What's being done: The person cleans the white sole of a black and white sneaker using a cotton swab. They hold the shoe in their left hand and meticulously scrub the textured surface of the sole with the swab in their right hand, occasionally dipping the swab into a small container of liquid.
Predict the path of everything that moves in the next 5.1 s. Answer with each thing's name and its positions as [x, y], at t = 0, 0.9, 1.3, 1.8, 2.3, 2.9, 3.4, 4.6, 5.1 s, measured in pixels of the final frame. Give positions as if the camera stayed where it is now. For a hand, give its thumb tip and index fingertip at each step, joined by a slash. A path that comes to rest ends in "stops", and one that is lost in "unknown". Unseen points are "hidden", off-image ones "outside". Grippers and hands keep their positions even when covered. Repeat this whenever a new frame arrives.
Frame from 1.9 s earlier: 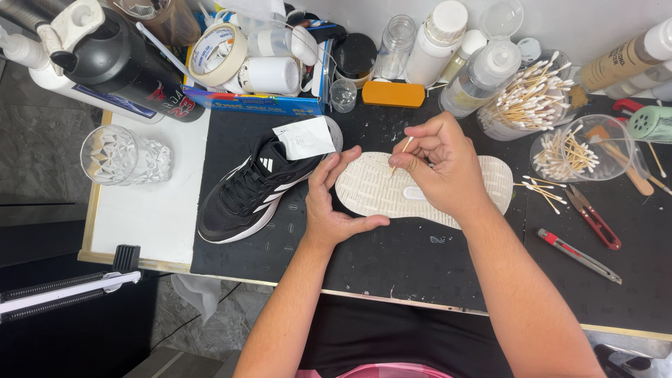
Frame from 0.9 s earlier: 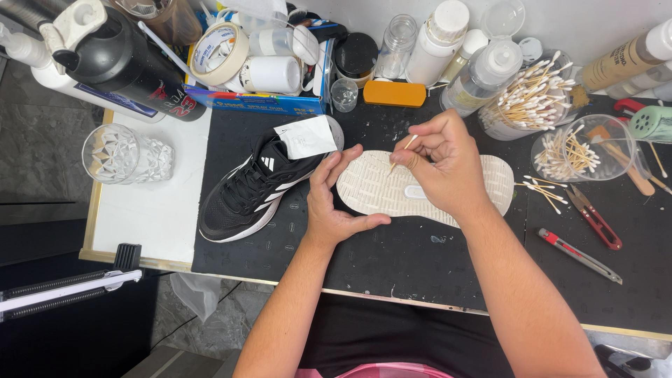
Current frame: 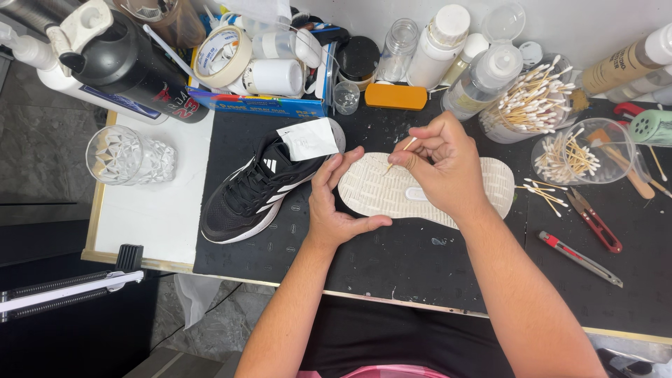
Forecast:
black and white sneaker with white textured sole: [425, 190] [424, 188] [428, 188] [434, 191] [451, 199] [445, 196] [445, 188] [427, 186] [425, 185]
wooden cotton swab: [399, 156] [403, 154] [428, 142] [486, 221] [567, 237] [600, 123] [549, 56] [414, 176] [413, 179]
left hand: [393, 224]/[338, 155] [392, 220]/[339, 153] [391, 215]/[352, 149] [392, 217]/[352, 151] [396, 204]/[380, 157] [402, 229]/[388, 148] [404, 204]/[378, 131] [395, 200]/[366, 150] [395, 201]/[366, 150]
right hand: [397, 153]/[417, 137] [398, 154]/[415, 136] [424, 140]/[453, 126] [482, 223]/[500, 222] [587, 252]/[591, 243] [579, 133]/[585, 129] [531, 60]/[540, 67] [397, 178]/[405, 175] [395, 178]/[408, 179]

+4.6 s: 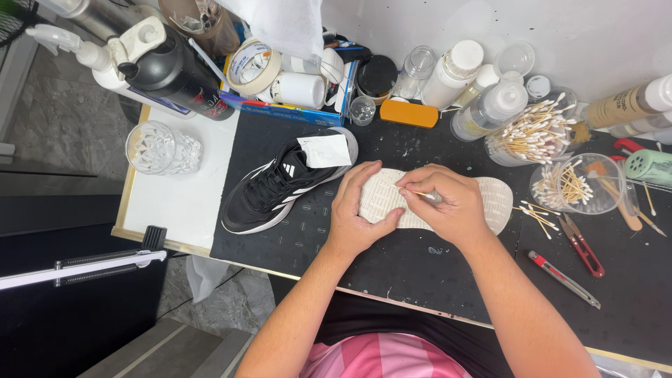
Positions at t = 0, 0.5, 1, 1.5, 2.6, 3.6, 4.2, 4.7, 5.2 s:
wooden cotton swab: [419, 193] [418, 196] [417, 198] [417, 196] [522, 150] [414, 194] [412, 185] [414, 182] [409, 180]
right hand: [404, 193]/[411, 192] [402, 193]/[414, 195] [402, 194]/[413, 198] [401, 195]/[413, 197] [495, 141]/[506, 144] [400, 191]/[409, 194] [400, 183]/[411, 187] [400, 182]/[409, 184] [397, 179]/[406, 182]

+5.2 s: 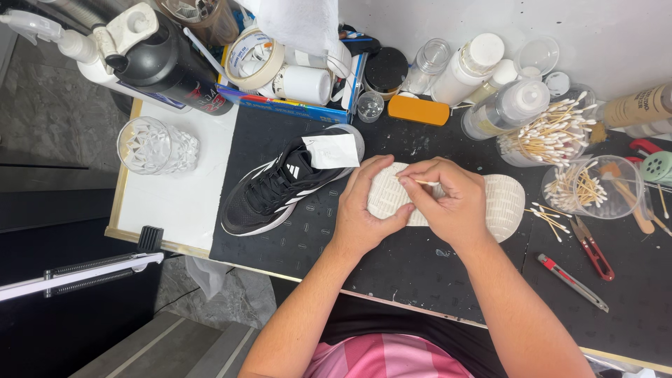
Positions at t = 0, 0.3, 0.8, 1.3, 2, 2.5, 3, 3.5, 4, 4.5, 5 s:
wooden cotton swab: [419, 182] [418, 182] [418, 182] [419, 178] [414, 180] [413, 180] [414, 174] [413, 173] [411, 167] [407, 163] [484, 172]
left hand: [411, 208]/[390, 158] [411, 209]/[371, 148] [411, 209]/[374, 151] [413, 209]/[390, 159] [413, 210]/[390, 159] [412, 208]/[391, 160] [413, 207]/[392, 159] [414, 207]/[393, 159] [414, 207]/[391, 159] [413, 209]/[390, 160] [413, 216]/[394, 166]
right hand: [405, 180]/[415, 184] [405, 179]/[415, 183] [406, 180]/[416, 184] [406, 178]/[411, 180] [401, 179]/[412, 185] [399, 180]/[410, 184] [401, 174]/[406, 174] [399, 174]/[405, 176] [396, 166]/[402, 170] [394, 162]/[401, 166] [471, 173]/[483, 173]

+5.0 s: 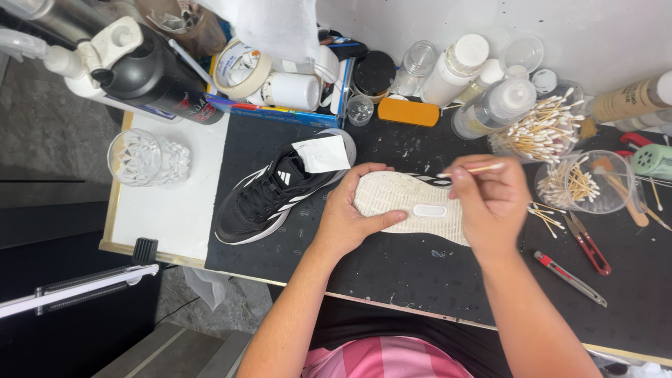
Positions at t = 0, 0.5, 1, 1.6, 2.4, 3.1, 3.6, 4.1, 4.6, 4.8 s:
black and white sneaker with white textured sole: [434, 207] [439, 215] [446, 221] [442, 219] [440, 230] stops
wooden cotton swab: [472, 170] [520, 197] [522, 200] [525, 204] [561, 176] hidden hidden hidden hidden hidden
left hand: [404, 216]/[384, 168] [405, 227]/[386, 176] [405, 197]/[401, 180] [398, 225]/[355, 188] [388, 228]/[368, 184] [396, 234]/[375, 187] [394, 232]/[373, 186] stops
right hand: [460, 171]/[472, 172] [507, 200]/[519, 195] [512, 203]/[520, 199] [512, 205]/[519, 201] [560, 186]/[563, 171] [549, 143]/[552, 117] [552, 148]/[541, 128] [544, 147]/[555, 141] [540, 144]/[555, 139] [528, 149]/[551, 145]

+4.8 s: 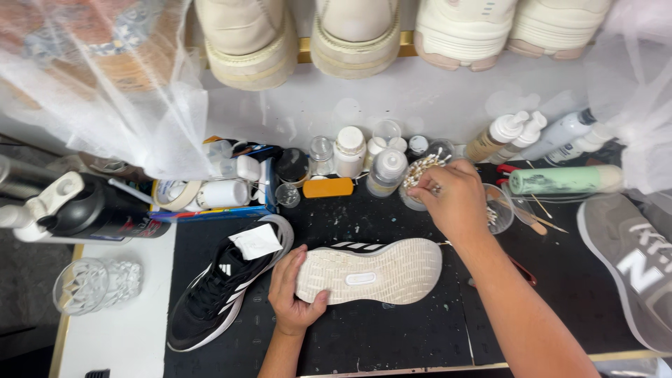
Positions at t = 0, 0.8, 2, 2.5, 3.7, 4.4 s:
wooden cotton swab: hidden hidden hidden [418, 169] [414, 167] [388, 224]
right hand: [409, 193]/[423, 186] [472, 261]/[478, 254] [437, 198]/[445, 198] [410, 167]/[414, 165] [415, 167]/[415, 172] [389, 229]/[395, 230]

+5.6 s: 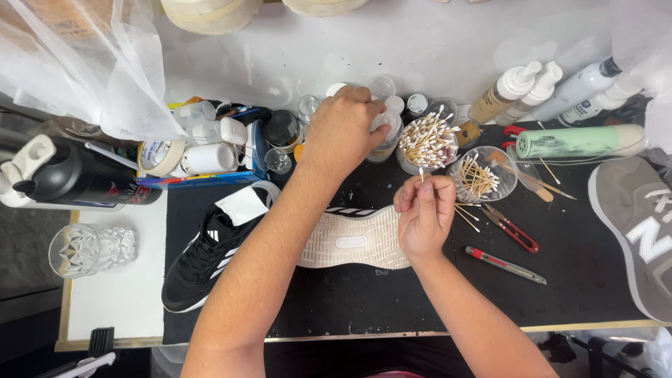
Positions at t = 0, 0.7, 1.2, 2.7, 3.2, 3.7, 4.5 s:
wooden cotton swab: [422, 177] [419, 178] [417, 179] [413, 180] [389, 189] [364, 221] [370, 226]
left hand: [385, 131]/[380, 112] [385, 129]/[377, 117] [382, 130]/[375, 118] [258, 316]/[255, 297] [274, 263]/[263, 243] [313, 250]/[284, 213] [308, 249]/[282, 212]
right hand: [427, 185]/[423, 190] [424, 186]/[421, 191] [422, 186]/[419, 190] [417, 188]/[416, 191] [391, 198]/[395, 196] [357, 224]/[364, 222] [358, 227]/[368, 229]

